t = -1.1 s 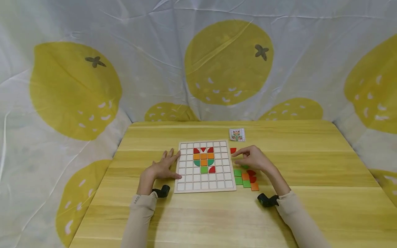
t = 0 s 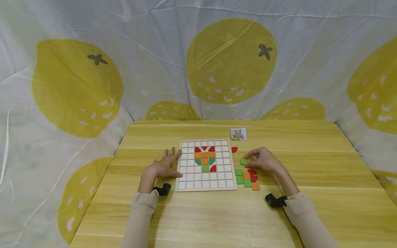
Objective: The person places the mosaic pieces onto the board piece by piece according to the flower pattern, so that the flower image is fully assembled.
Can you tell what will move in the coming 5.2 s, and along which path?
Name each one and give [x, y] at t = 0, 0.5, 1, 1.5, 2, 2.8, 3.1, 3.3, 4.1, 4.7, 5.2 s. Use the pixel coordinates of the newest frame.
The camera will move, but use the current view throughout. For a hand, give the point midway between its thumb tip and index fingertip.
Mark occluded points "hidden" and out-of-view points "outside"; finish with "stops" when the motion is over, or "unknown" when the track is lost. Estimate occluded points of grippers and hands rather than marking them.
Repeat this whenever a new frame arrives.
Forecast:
green square tile: [244, 161] [225, 165] [221, 168] stops
red quarter-circle tile: [234, 149] [234, 149] [234, 149] [234, 149] [234, 149] [234, 150] [235, 151] [235, 151] [225, 170] [222, 176] [220, 175]
right hand: [241, 163] [222, 167] [218, 169] [217, 169] [228, 159] [229, 152] [230, 152] [231, 153] [221, 172] [218, 177] [215, 175]

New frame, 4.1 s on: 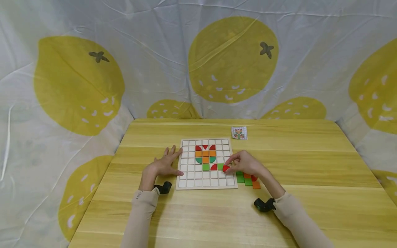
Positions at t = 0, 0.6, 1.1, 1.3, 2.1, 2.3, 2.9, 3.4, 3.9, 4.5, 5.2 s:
orange square tile: [247, 176] [247, 176] [247, 176] [247, 176] [246, 173] [245, 166] [246, 164] [221, 172] [216, 175] stops
right hand: [222, 170] [219, 175] [216, 174] [222, 170] [243, 172] [242, 167] [243, 166] [219, 173] [213, 177] [209, 176] [240, 166]

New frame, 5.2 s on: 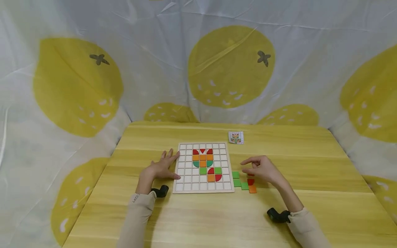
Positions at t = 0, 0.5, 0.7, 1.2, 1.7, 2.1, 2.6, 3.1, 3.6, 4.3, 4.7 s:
green square tile: [236, 175] [236, 176] [236, 175] [238, 173] [214, 175] [206, 179] stops
right hand: [237, 169] [234, 178] [234, 177] [236, 175] [212, 177] [203, 181] [202, 181] [206, 177] [233, 177] [237, 182] [236, 182]

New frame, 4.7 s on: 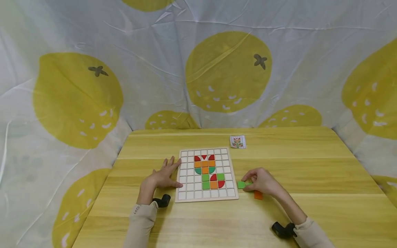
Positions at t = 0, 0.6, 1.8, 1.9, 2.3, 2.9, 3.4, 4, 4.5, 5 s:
green square tile: [241, 185] [222, 186] [207, 194] stops
red quarter-circle tile: [254, 178] [254, 178] [254, 178] [254, 178] [254, 178] [254, 178] [254, 178] [252, 176] [248, 175] [246, 177]
right hand: [239, 187] [220, 188] [205, 196] [204, 196] [203, 196] [230, 181] [246, 177] stops

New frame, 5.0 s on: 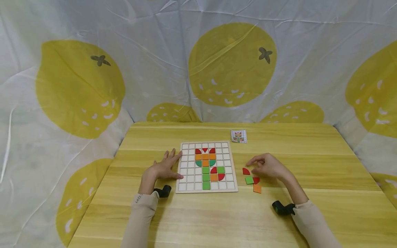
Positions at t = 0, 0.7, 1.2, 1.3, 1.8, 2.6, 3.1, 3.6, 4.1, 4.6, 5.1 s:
red quarter-circle tile: [246, 172] [244, 171] [242, 170] [242, 169] [239, 167] [224, 165] [201, 169] stops
right hand: [246, 171] [241, 173] [239, 172] [239, 171] [237, 169] [218, 167] [196, 171] [194, 172] [196, 170] [228, 165] [244, 178]

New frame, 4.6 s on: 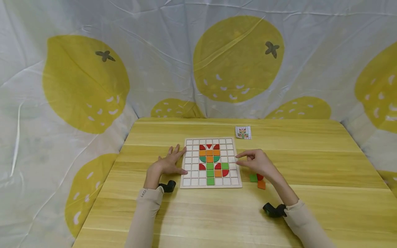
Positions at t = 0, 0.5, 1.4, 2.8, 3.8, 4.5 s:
green square tile: [254, 178] [254, 178] [249, 169] [196, 167] stops
right hand: [233, 161] [249, 175] [247, 171] [193, 167] [227, 160] [258, 172]

